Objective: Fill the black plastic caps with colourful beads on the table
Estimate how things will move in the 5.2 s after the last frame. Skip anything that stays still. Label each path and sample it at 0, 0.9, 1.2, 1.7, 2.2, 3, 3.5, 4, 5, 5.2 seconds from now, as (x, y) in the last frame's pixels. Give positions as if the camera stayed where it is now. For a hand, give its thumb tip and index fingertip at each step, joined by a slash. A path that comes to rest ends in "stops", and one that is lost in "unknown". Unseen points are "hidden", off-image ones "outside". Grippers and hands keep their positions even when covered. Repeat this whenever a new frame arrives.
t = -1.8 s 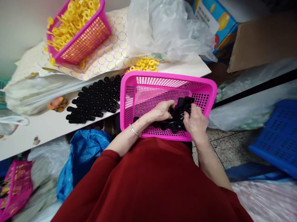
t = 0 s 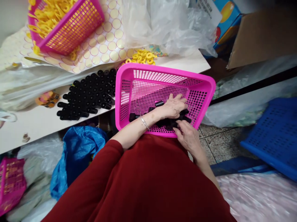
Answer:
black plastic cap: hidden hidden (185, 115) (187, 117) (182, 118) (71, 123) (64, 121) (54, 119) stops
black plastic cap: hidden (179, 100) (171, 104) (176, 113) hidden hidden hidden hidden hidden hidden
left hand: (174, 110)/(183, 110) (179, 105)/(177, 97) (174, 107)/(170, 99) (177, 118)/(180, 116) (177, 120)/(181, 117) (66, 122)/(62, 119) unknown
right hand: (174, 127)/(173, 122) (167, 121)/(168, 116) (180, 118)/(181, 111) (182, 120)/(184, 112) (177, 122)/(180, 114) (181, 111)/(184, 108) (171, 121)/(167, 120) (170, 122)/(166, 117) (186, 121)/(193, 112) (186, 122)/(192, 115)

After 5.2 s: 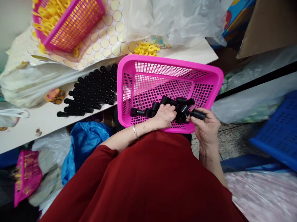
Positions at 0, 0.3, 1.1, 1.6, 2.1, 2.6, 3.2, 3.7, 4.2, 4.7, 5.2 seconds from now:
black plastic cap: (198, 115) (195, 116) (185, 116) (186, 116) (184, 115) (157, 108) (78, 117) (82, 112) (82, 112) (82, 112) hidden
black plastic cap: hidden hidden hidden hidden hidden hidden hidden hidden hidden (195, 118) (205, 121)
left hand: (169, 120)/(172, 119) (177, 122)/(176, 114) (179, 104)/(176, 102) (179, 107)/(174, 103) (184, 111)/(182, 106) (166, 112)/(162, 101) (87, 115)/(80, 115) (89, 113)/(78, 118) (157, 110)/(160, 111) (176, 118)/(176, 121) (169, 115)/(173, 116)
right hand: (190, 117)/(196, 109) (187, 118)/(193, 110) (179, 118)/(186, 111) (180, 118)/(187, 111) (178, 118)/(185, 110) (177, 117)/(187, 105) (181, 109)/(185, 106) (183, 118)/(184, 114) (183, 118)/(180, 112) (198, 117)/(195, 111) (198, 122)/(203, 118)

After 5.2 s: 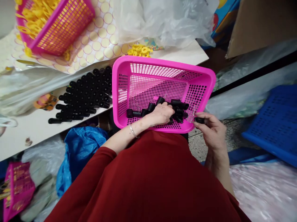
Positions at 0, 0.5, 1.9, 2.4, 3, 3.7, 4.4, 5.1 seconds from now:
black plastic cap: (200, 120) (209, 126) (199, 116) (198, 118) (192, 115) (191, 113) (147, 124) (56, 127)
black plastic cap: hidden hidden (183, 111) (186, 115) (180, 111) (181, 112) (136, 126) (105, 124)
left hand: (165, 116)/(169, 117) (179, 113)/(179, 114) (187, 116)/(190, 110) (188, 118)/(192, 117) (187, 120)/(186, 109) (183, 105)/(176, 107) (147, 130)/(145, 123) (67, 122)/(59, 124)
right hand: (194, 122)/(198, 117) (197, 119)/(207, 113) (188, 118)/(196, 109) (187, 120)/(191, 111) (184, 118)/(188, 108) (189, 117)/(191, 108) (151, 127)/(149, 116) (176, 112)/(178, 112)

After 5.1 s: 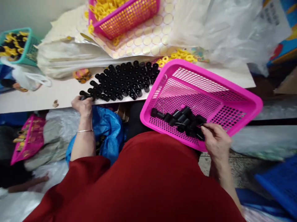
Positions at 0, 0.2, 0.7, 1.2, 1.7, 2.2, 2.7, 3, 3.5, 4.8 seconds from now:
black plastic cap: (84, 98) (85, 96) (95, 95) stops
black plastic cap: (137, 112) (130, 108) (111, 99) (171, 111) (170, 111) (172, 110) (174, 112) (171, 111) (172, 111) (186, 119)
left hand: (93, 97)/(87, 97) (92, 96)/(85, 95) (124, 96)/(115, 93) (179, 104)/(177, 107) (176, 107)/(169, 105) (175, 107)/(172, 106) (179, 110)/(176, 108) (176, 108)/(173, 107) (175, 108)/(173, 106) (187, 116)/(188, 115)
right hand: (202, 126)/(203, 126) (195, 122)/(195, 121) (198, 111)/(201, 106) (200, 120)/(203, 116) (191, 124)/(192, 118) (208, 119)/(210, 116) (187, 128)/(185, 126) (204, 122)/(211, 118) (179, 124)/(176, 123) (203, 134)/(206, 125)

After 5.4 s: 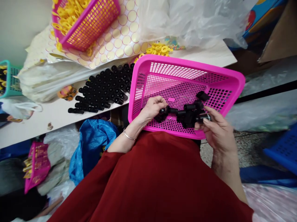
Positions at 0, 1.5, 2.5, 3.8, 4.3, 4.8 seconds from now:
black plastic cap: (163, 111) (180, 114) (182, 115) hidden hidden hidden
black plastic cap: (203, 118) (191, 113) (191, 117) (184, 117) (124, 110) (111, 107)
left hand: (168, 103)/(165, 105) (186, 123)/(190, 112) (179, 118)/(179, 118) (185, 123)/(185, 121) (131, 115)/(126, 106) (117, 105)/(112, 105)
right hand: (201, 119)/(204, 107) (194, 111)/(188, 109) (187, 120)/(187, 114) (188, 116)/(187, 120) unknown

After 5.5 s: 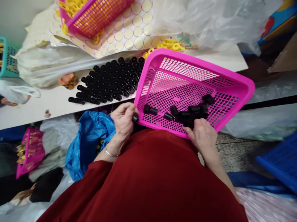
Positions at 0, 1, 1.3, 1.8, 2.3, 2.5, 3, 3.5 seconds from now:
black plastic cap: (135, 118) (185, 123) (180, 115) (188, 122) (187, 120) (178, 113) (184, 111) (183, 111)
black plastic cap: hidden (195, 127) (204, 126) (206, 124) (205, 123) (208, 122) (192, 106) (193, 114)
left hand: (133, 102)/(133, 107) (186, 119)/(187, 118) (182, 112)/(182, 112) (191, 118)/(189, 118) (188, 114)/(186, 116) (180, 108)/(182, 110) (188, 107)/(184, 107) (192, 108)/(188, 111)
right hand: (186, 124)/(191, 125) (191, 130)/(194, 122) (207, 126)/(204, 120) (202, 127)/(209, 120) (205, 124)/(209, 119) (207, 120)/(209, 117) (193, 109)/(189, 104) (189, 115)/(186, 109)

